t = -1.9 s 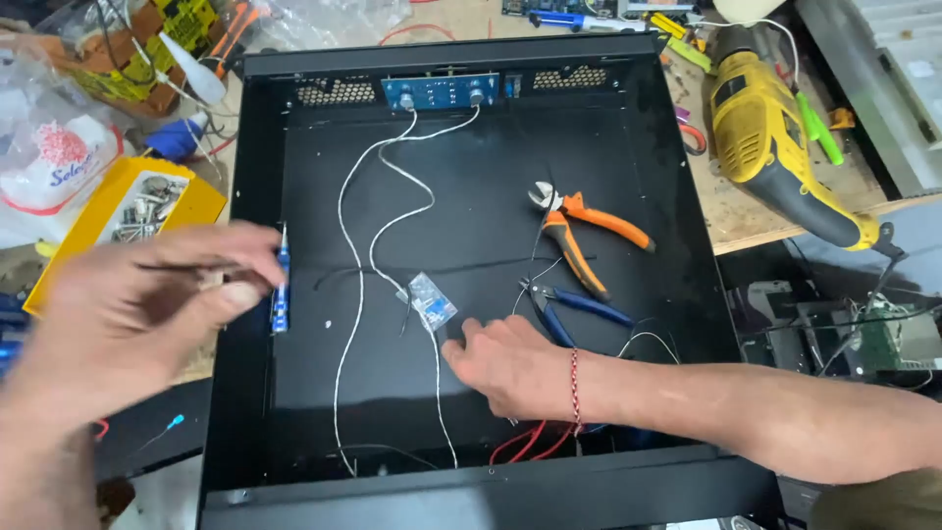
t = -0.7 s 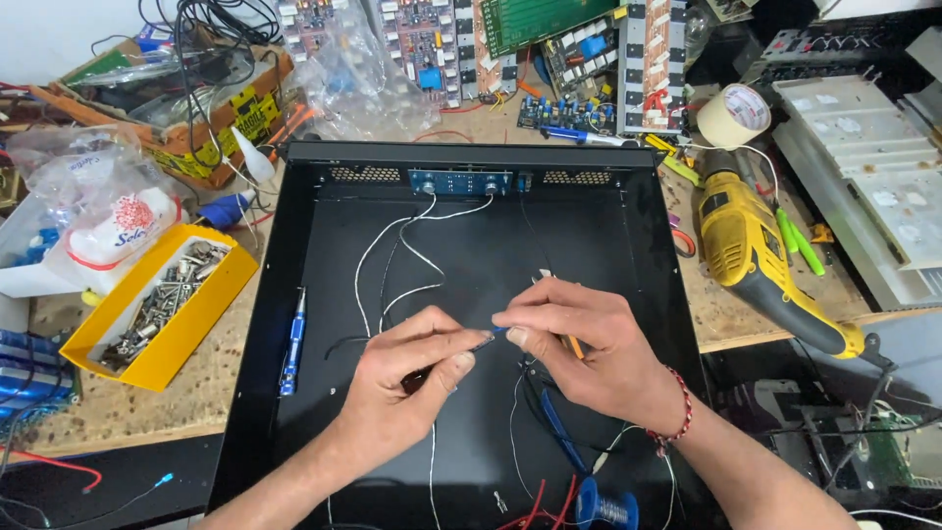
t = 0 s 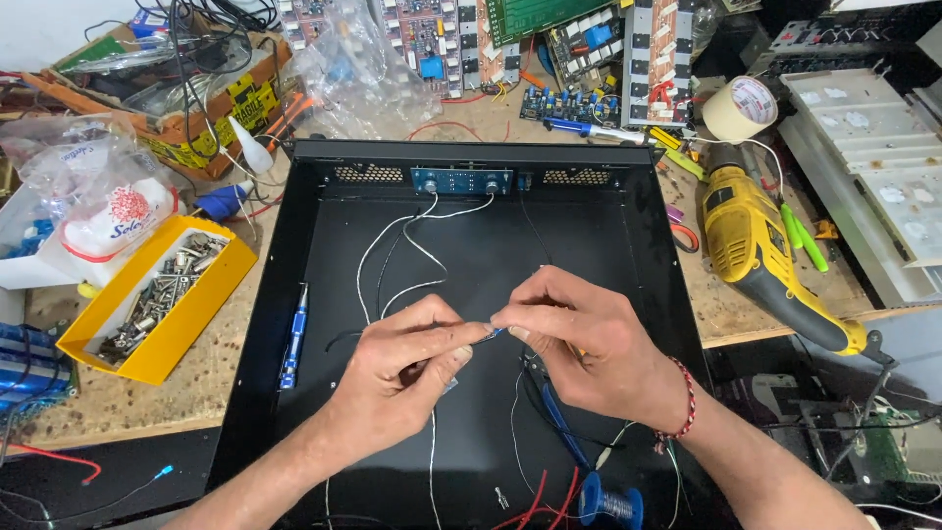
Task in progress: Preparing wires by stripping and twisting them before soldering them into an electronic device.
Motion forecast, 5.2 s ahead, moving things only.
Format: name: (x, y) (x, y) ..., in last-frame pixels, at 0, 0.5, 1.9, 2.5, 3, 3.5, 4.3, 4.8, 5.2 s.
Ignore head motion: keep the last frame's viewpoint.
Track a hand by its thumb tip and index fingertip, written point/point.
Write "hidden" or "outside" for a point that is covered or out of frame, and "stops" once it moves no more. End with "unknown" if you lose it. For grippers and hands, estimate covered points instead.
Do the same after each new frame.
black wire with metal terminal: (381, 287) (385, 286) (394, 283) (390, 289) (378, 297) (405, 310) (430, 296) (473, 273) (449, 265)
small blue terminal sleeve: (496, 331) (493, 327) (495, 331) (496, 343) (488, 352) (488, 365) (482, 364) (465, 292) (453, 295)
left hand: (468, 350)/(492, 331) (467, 347)/(490, 329) (468, 355)/(488, 329) (469, 361)/(493, 337) (459, 355)/(475, 353) (460, 364)/(461, 381) (464, 369)/(472, 382) (449, 324)/(466, 315) (452, 328)/(456, 302)
right hand: (517, 323)/(492, 317) (519, 321)/(497, 314) (513, 336)/(497, 324) (516, 340)/(494, 332) (504, 344)/(495, 364) (498, 363)/(493, 375) (494, 361)/(497, 380) (490, 323)/(481, 292) (451, 352)/(463, 372)

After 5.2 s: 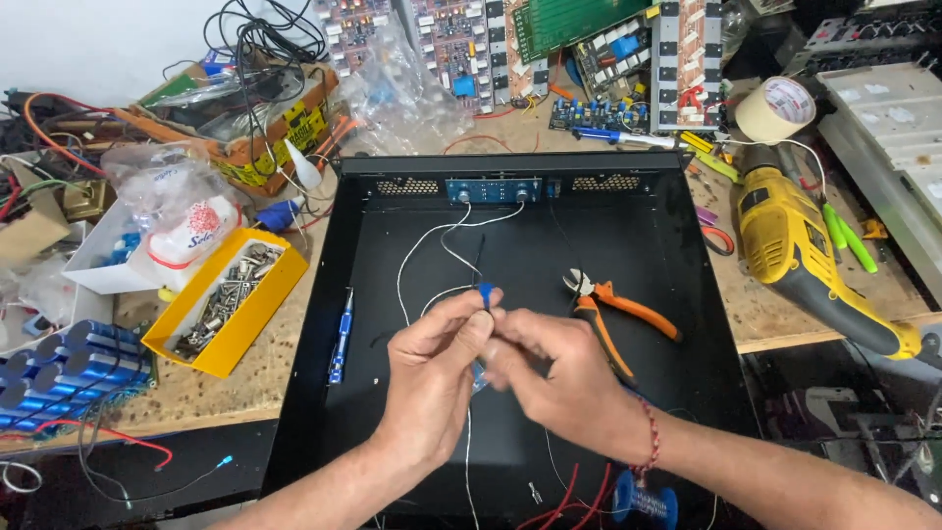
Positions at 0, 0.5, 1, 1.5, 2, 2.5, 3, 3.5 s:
black wire with metal terminal: (480, 265) (496, 369) (486, 360) (481, 349) (479, 352) (515, 327) (615, 274) hidden
small blue terminal sleeve: (484, 293) (476, 376) (483, 398) (489, 389) (490, 392) (487, 310) (601, 233) (741, 247)
left hand: (484, 323)/(487, 300) (465, 377)/(479, 371) (479, 400)/(473, 419) (482, 388)/(478, 405) (480, 385)/(464, 410) (454, 323)/(486, 315) (599, 229)/(628, 267) (743, 259)/(764, 306)
right hand: (482, 345)/(493, 363) (539, 361)/(513, 355) (521, 387)/(508, 395) (526, 382)/(519, 398) (522, 383)/(519, 403) (530, 335)/(513, 330) (618, 292)/(607, 329) (725, 308)/(711, 286)

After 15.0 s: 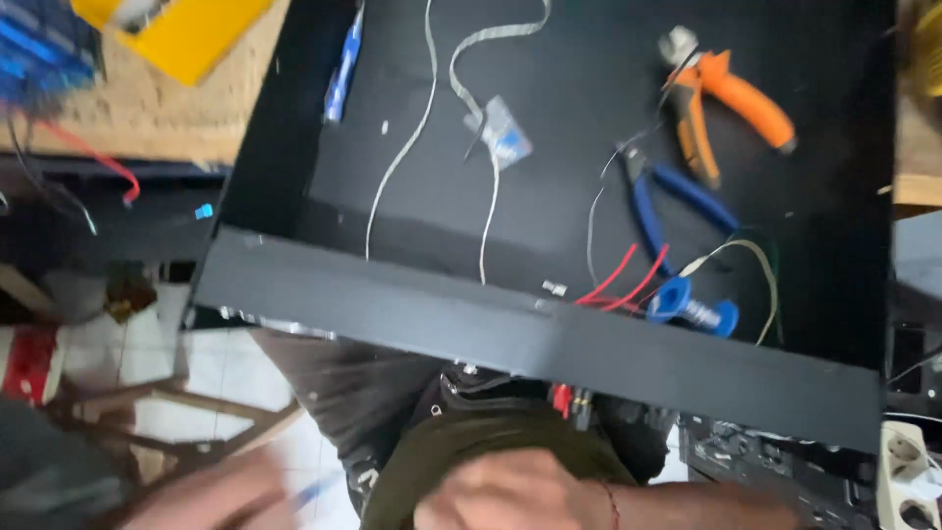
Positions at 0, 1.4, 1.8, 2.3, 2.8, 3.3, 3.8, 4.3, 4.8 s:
black wire with metal terminal: hidden (337, 458) (338, 454) (344, 426) (419, 387) (413, 419) (408, 436) (412, 434) (416, 432)
small blue terminal sleeve: hidden hidden hidden (485, 414) (443, 419) (442, 454) hidden hidden hidden
left hand: (383, 484)/(361, 489) (481, 509)/(487, 504) (476, 502)/(483, 499) (470, 426)/(483, 427) (404, 422)/(404, 377) (435, 452)/(438, 453) (457, 475)/(454, 491) (453, 474)/(454, 496) (456, 475)/(456, 503)
right hand: (450, 523)/(435, 514) (528, 493)/(528, 505) (521, 481)/(521, 495) (482, 441)/(477, 416) (461, 412)/(438, 409) (478, 462)/(471, 452) (487, 477)/(482, 484) (489, 487)/(484, 488) (492, 495)/(485, 495)

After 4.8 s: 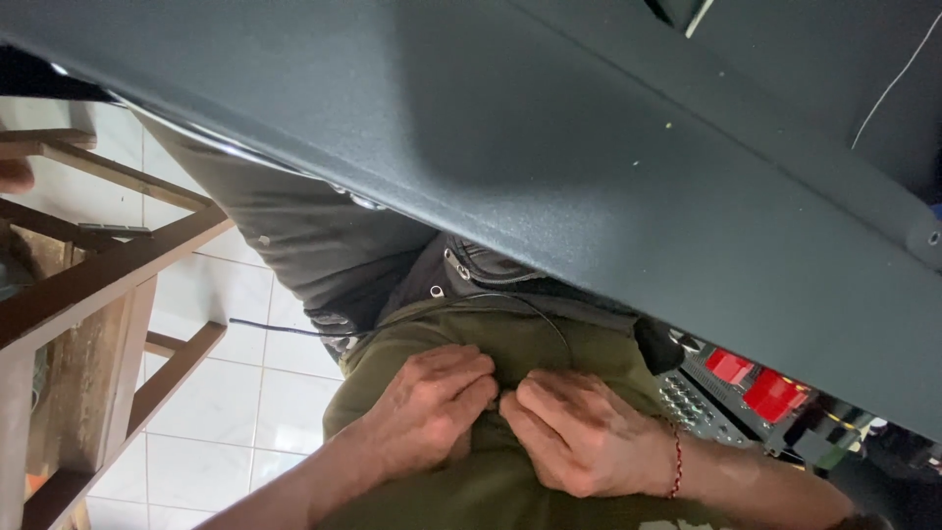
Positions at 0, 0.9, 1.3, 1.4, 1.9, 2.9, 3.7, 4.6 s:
black wire with metal terminal: (427, 309) (434, 313) (520, 345) (468, 302) (437, 308) (434, 311) (328, 339) (393, 273)
small blue terminal sleeve: hidden hidden (495, 340) (500, 333) (504, 379) hidden (522, 350) (519, 375)
left hand: (480, 379)/(472, 408) (473, 372)/(466, 411) (465, 345)/(482, 291) (420, 325)/(446, 265) (501, 380)/(487, 370) (484, 390)/(482, 408) (498, 352)/(510, 317) (509, 383)/(505, 377)
right hand: (530, 418)/(515, 408) (532, 418)/(525, 421) (542, 354)/(534, 348) (543, 351)/(540, 341) (532, 384)/(523, 375) (538, 417)/(536, 417) (545, 367)/(544, 351) (547, 378)/(546, 382)

